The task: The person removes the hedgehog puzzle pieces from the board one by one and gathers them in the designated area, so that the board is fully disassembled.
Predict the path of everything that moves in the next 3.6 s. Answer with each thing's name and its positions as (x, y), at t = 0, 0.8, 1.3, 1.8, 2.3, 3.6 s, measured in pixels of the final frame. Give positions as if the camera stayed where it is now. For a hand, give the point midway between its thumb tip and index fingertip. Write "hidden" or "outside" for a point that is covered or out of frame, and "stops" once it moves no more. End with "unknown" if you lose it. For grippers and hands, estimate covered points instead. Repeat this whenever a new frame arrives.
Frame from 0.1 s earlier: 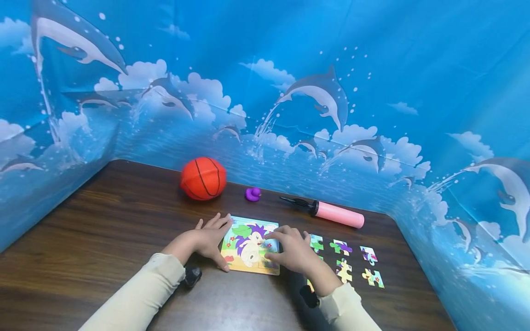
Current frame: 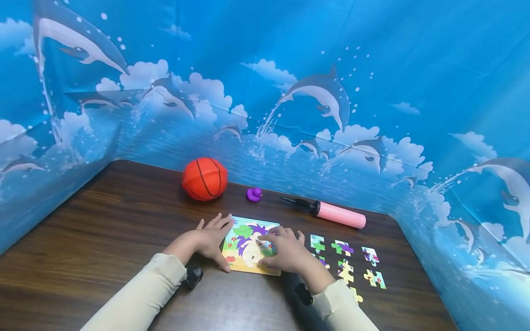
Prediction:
yellow-green corner puzzle piece: (267, 249) (271, 260) (270, 260) (269, 261) (295, 262) hidden
right hand: (254, 252) (258, 262) (259, 260) (265, 253) (292, 250) unknown

